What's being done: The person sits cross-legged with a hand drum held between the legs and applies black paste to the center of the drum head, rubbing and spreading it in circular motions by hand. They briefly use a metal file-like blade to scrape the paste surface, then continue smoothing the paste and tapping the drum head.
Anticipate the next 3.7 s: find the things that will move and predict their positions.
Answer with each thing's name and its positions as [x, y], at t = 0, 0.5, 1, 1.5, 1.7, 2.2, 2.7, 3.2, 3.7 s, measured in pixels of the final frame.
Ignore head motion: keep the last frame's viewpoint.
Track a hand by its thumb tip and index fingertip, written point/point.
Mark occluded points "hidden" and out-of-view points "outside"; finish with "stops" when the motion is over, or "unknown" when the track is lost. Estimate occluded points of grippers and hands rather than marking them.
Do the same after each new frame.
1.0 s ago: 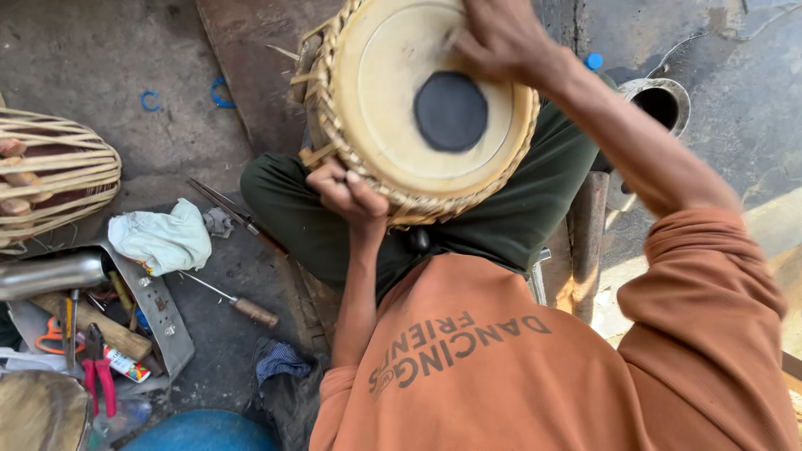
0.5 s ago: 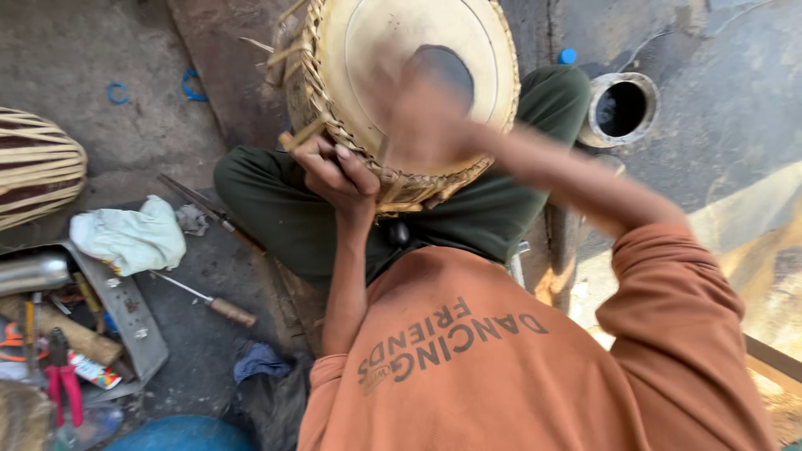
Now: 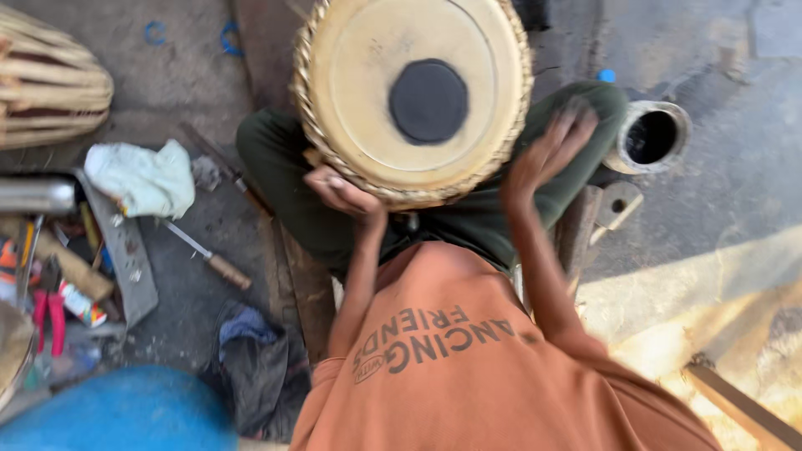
smooth black polishing stone: [406, 223] [424, 228] [442, 233] [539, 171] [522, 174] [523, 171] [468, 185] [488, 195] [537, 193]
left hand: [334, 177]/[338, 176] [344, 166]/[334, 165] [494, 80]/[462, 18] [454, 214]/[462, 197] [452, 113]/[421, 58] [470, 218]/[475, 183] [464, 204]/[478, 155] [490, 212]/[481, 173] [459, 71]/[437, 32]
right hand: [564, 117]/[569, 101] [419, 236]/[423, 210] [442, 236]/[443, 213] [585, 163]/[547, 138] [572, 162]/[537, 133] [558, 167]/[534, 127] [511, 202]/[510, 138] [530, 149]/[535, 123] [581, 163]/[574, 143]

